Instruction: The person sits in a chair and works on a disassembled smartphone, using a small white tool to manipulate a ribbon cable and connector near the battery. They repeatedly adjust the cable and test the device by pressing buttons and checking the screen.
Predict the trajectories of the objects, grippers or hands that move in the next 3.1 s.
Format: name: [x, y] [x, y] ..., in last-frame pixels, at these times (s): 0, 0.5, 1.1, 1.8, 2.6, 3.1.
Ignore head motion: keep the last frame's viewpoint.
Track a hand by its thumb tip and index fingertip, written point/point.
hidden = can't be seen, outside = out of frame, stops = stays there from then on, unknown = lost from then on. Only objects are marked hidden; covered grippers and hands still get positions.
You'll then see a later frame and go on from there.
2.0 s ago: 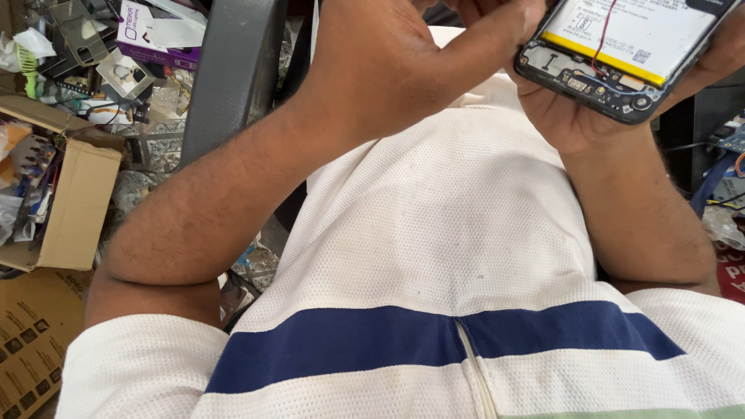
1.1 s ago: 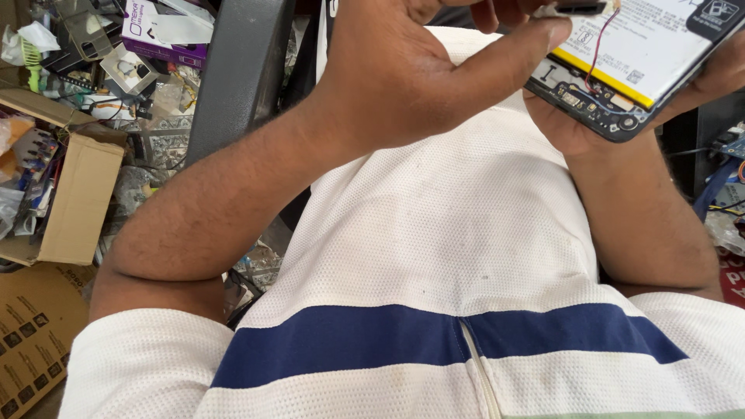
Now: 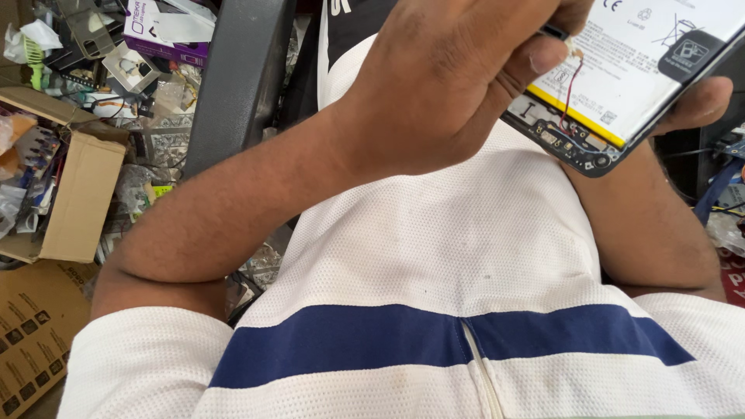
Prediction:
disassembled smartphone: [626, 64] [657, 73] [663, 75] [644, 77] [544, 51] [538, 40]
small white-taped component with wires: [559, 36] [586, 45] [582, 111] [564, 114] [519, 24] hidden
left hand: [527, 51]/[549, 33] [572, 71]/[588, 34] [549, 136]/[583, 98] [525, 140]/[570, 93] [506, 9]/[504, 28] outside/[479, 15]
right hand: outside [737, 45]/outside [700, 46]/outside [683, 66]/outside [542, 42]/[552, 20] outside/[584, 43]

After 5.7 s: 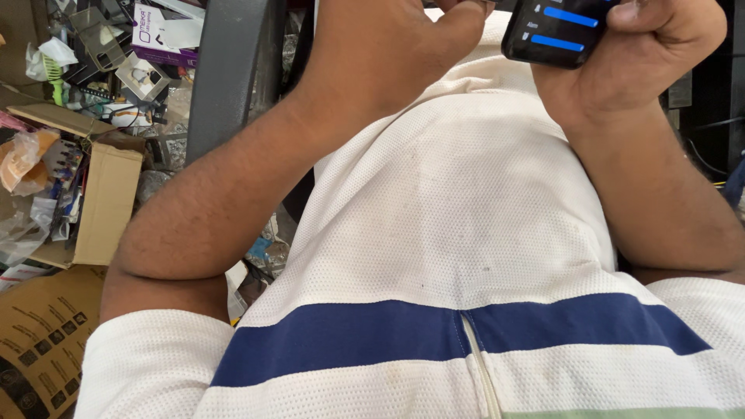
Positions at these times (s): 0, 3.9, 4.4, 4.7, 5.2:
disassembled smartphone: [559, 26] hidden hidden hidden [410, 28]
left hand: [477, 2]/[460, 17] outside outside unknown

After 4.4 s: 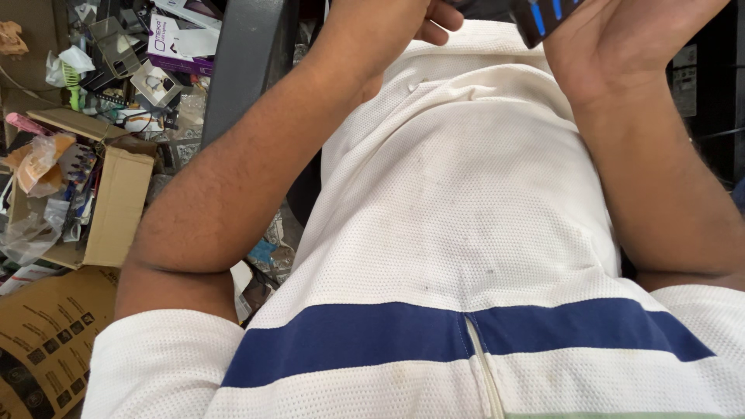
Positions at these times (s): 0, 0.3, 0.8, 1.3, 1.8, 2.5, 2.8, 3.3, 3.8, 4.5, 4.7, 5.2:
disassembled smartphone: hidden hidden [416, 30] outside stops
small white-taped component with wires: hidden hidden [402, 1] [407, 20] [410, 12] [421, 23] [431, 29] [426, 30] [423, 20] [425, 14] [425, 17] outside

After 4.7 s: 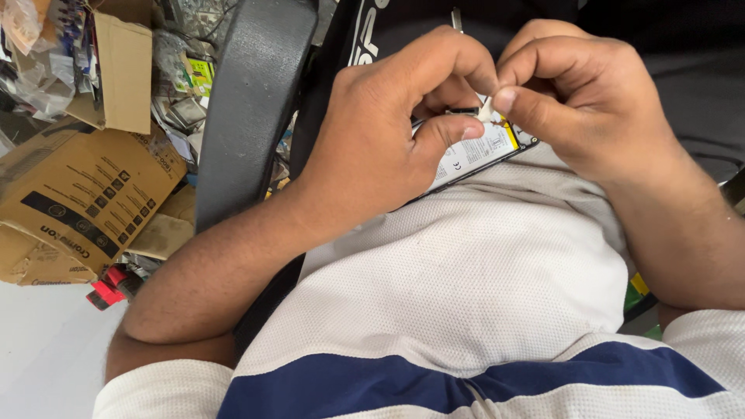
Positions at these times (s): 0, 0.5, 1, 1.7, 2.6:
small white-taped component with wires: [480, 112] [492, 89] [482, 83] [481, 96] [476, 88]
left hand: [488, 118]/[485, 84] [503, 112]/[480, 99] [483, 113]/[469, 105] [468, 122]/[459, 115] [476, 115]/[463, 109]
right hand: [501, 98]/[499, 101] [517, 90]/[515, 90] [500, 102]/[502, 96] [511, 100]/[515, 105] [492, 110]/[500, 106]

